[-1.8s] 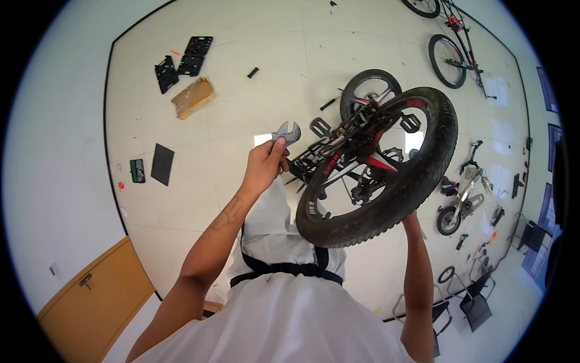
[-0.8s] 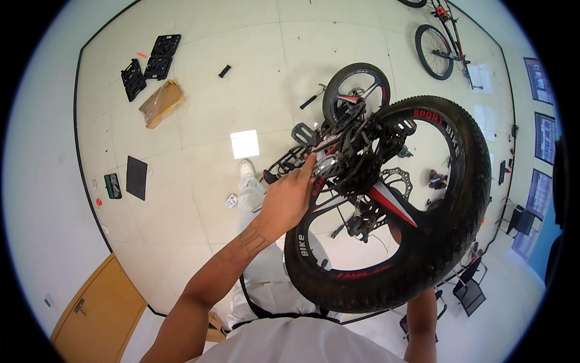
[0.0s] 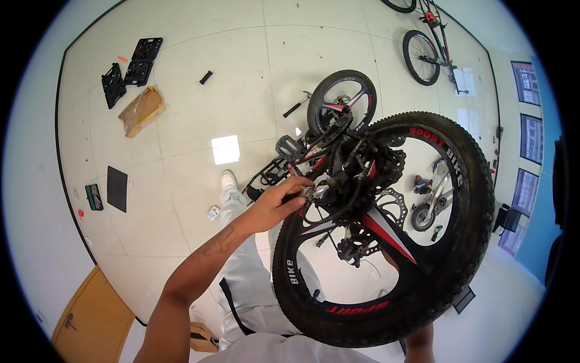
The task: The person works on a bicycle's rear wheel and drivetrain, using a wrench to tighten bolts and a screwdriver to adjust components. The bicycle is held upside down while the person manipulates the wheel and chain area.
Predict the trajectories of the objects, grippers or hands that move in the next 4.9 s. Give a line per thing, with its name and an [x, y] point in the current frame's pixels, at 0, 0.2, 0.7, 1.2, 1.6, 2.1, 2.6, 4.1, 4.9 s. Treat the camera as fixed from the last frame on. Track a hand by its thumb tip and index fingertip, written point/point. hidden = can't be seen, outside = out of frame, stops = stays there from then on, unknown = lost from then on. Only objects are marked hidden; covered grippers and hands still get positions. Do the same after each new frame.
silver adjustable wrench: [303, 188] [296, 197] [273, 223] [266, 220] [279, 209] [295, 197] [297, 185] [295, 181] [300, 183]
long chrome socket wrench: hidden hidden [401, 255] [393, 244] [391, 239] stops
left hand: [303, 198]/[312, 185] [298, 203]/[302, 192] [290, 206]/[295, 195] [300, 220]/[299, 200] [312, 207]/[305, 196] [327, 198]/[319, 194] [321, 185]/[314, 191] [324, 181]/[316, 189] [325, 181]/[314, 191]
right hand: [400, 308]/[401, 303] [398, 304]/[399, 300] [377, 237]/[377, 236] [375, 231]/[375, 230] [375, 226]/[377, 225] stops

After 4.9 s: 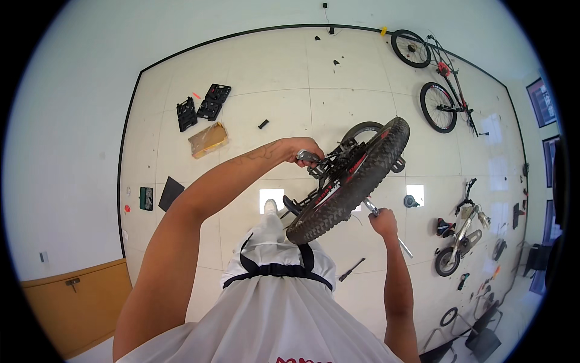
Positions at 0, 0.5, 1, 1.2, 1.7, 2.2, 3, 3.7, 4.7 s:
silver adjustable wrench: [309, 157] [306, 154] [306, 158] [304, 158] [308, 156] [308, 147] [312, 150] [305, 150] [291, 138]
left hand: [323, 158]/[316, 162] [321, 155]/[314, 159] [320, 158]/[316, 162] [320, 159]/[315, 163] [322, 156]/[316, 160] [323, 152]/[317, 157] [325, 153]/[320, 157] [322, 157]/[315, 158] [299, 132]/[302, 124]

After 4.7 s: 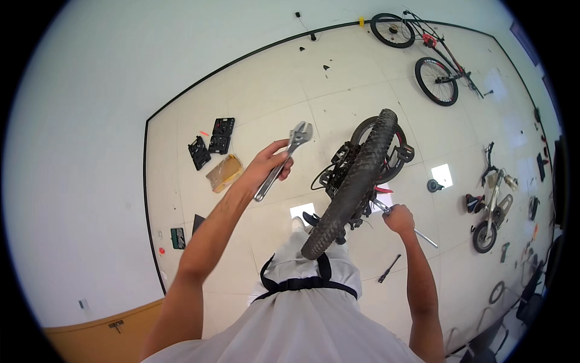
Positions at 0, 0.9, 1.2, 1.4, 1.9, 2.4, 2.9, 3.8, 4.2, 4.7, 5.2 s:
silver adjustable wrench: [284, 160] [265, 186] [280, 179] [290, 177] [304, 171] [306, 168] [306, 169] [304, 171] [307, 166] stops
left hand: [289, 153]/[293, 143] [256, 188]/[271, 163] [283, 168]/[290, 161] [297, 172]/[303, 171] [314, 174]/[320, 168] [322, 172]/[320, 176] stops

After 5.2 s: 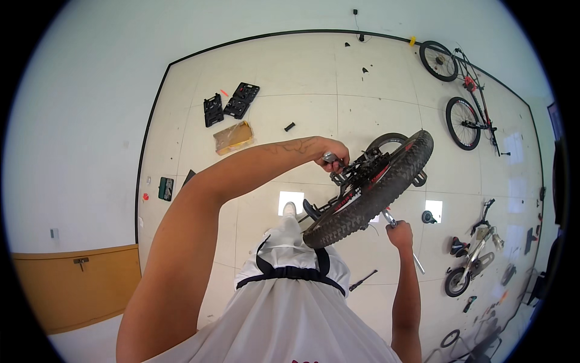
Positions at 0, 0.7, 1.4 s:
silver adjustable wrench: [333, 159] [353, 155] [346, 153]
left hand: [347, 166]/[343, 169] [360, 161]/[357, 167] [355, 159]/[352, 168]

